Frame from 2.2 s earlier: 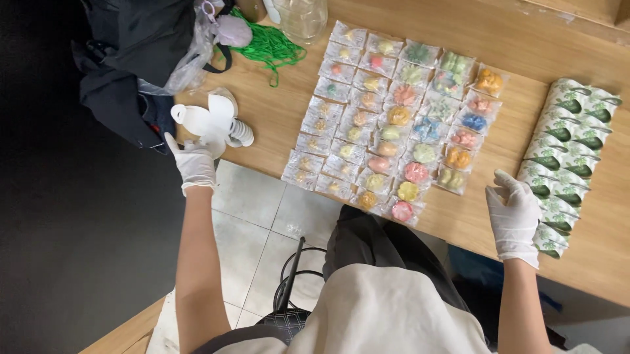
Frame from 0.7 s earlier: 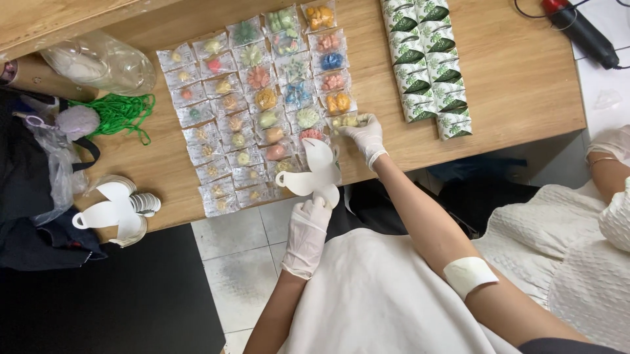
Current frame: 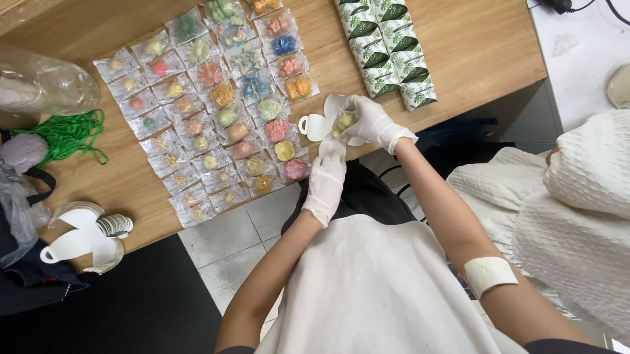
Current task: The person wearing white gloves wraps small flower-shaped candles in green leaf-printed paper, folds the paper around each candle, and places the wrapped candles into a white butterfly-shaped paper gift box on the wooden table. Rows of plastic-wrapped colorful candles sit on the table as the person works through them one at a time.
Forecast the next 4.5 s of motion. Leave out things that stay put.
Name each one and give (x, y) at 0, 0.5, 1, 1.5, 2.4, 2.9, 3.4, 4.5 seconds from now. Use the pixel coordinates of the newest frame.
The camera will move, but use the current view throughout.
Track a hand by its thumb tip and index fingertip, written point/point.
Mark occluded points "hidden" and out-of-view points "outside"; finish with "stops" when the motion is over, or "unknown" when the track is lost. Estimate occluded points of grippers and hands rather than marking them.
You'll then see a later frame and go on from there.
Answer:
white petal-shaped paper box with green leaf print: (330, 127) (326, 131) (335, 134) (338, 136) (341, 136) (342, 134) stops
pale green candle in plastic wrap: (345, 122) (332, 125) (341, 131) (338, 131) (342, 132) (343, 131) (346, 127) hidden
right hand: (345, 138)/(345, 109) (334, 136)/(340, 111) (339, 135)/(356, 120) (332, 134)/(350, 122) (350, 141)/(369, 119) (366, 135)/(368, 130) (359, 133)/(362, 122) (350, 140)/(350, 130)

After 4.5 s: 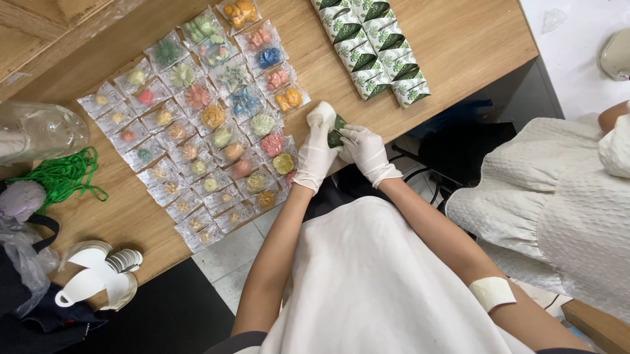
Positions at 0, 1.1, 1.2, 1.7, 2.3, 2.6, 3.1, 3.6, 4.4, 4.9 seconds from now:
white petal-shaped paper box with green leaf print: (334, 132) (339, 138) (339, 138) (346, 136) (347, 138) (346, 138) (339, 147) (337, 145) (350, 135) (359, 129)
left hand: (338, 145)/(330, 126) (326, 145)/(332, 125) (328, 145)/(335, 125) (337, 139)/(339, 122) (334, 137)/(341, 130) (334, 138)/(340, 134) (308, 142)/(307, 135) (329, 152)/(314, 128) (346, 146)/(340, 119) (349, 139)/(347, 131)
right hand: (342, 141)/(341, 130) (342, 142)/(340, 136) (342, 141)/(341, 136) (346, 140)/(344, 131) (351, 138)/(351, 122) (351, 137)/(348, 120) (343, 146)/(339, 140) (342, 145)/(343, 137) (356, 134)/(358, 124) (359, 132)/(363, 129)

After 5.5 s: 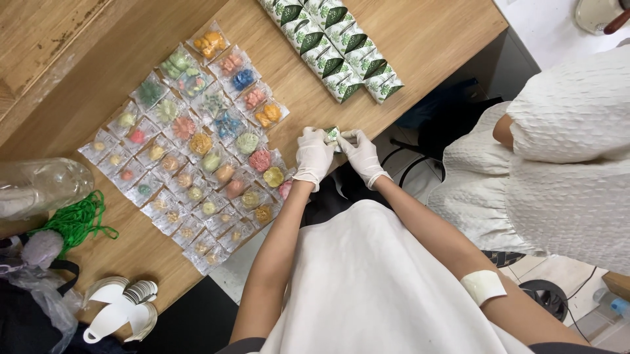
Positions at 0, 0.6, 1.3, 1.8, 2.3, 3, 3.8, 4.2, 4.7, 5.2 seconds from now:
white petal-shaped paper box with green leaf print: (333, 138) (355, 112) (359, 120) (349, 114) stops
white petal-shaped paper box with green leaf print: (120, 311) (120, 311) (120, 311) (120, 311) (119, 298) (59, 351) (297, 156) (289, 161) (289, 161) (292, 151)
left hand: (334, 144)/(326, 140) (353, 117)/(337, 108) (360, 128)/(354, 123) (226, 217)/(222, 211) (131, 328)/(129, 320) (76, 353)/outside (320, 183)/(317, 179) (304, 197)/(293, 186) (285, 200)/(273, 192) (282, 175)/(260, 171)
right hand: (339, 139)/(343, 136) (376, 117)/(369, 119) (381, 122)/(374, 123) (340, 161)/(333, 164) (303, 177)/(293, 183) (305, 180)/(297, 181) (310, 114)/(309, 107) (253, 102)/(271, 100) (253, 116)/(273, 107) (271, 116)/(268, 91)

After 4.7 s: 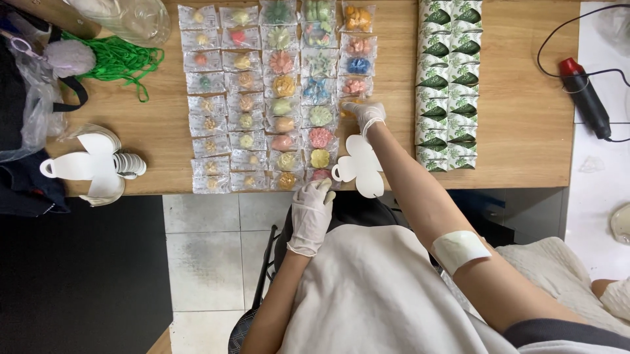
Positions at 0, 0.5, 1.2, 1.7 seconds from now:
white petal-shaped paper box with green leaf print: (363, 167) (362, 158) (360, 151) (354, 145)
orange candle in plastic wrap: (351, 107) (375, 113) (361, 147) (353, 144)
left hand: (333, 195)/(328, 180) (337, 170)/(321, 153) (333, 155)/(326, 144) (329, 149)/(323, 136)
right hand: (343, 104)/(360, 108) (373, 120)/(384, 98) (360, 152)/(377, 136) (349, 147)/(371, 137)

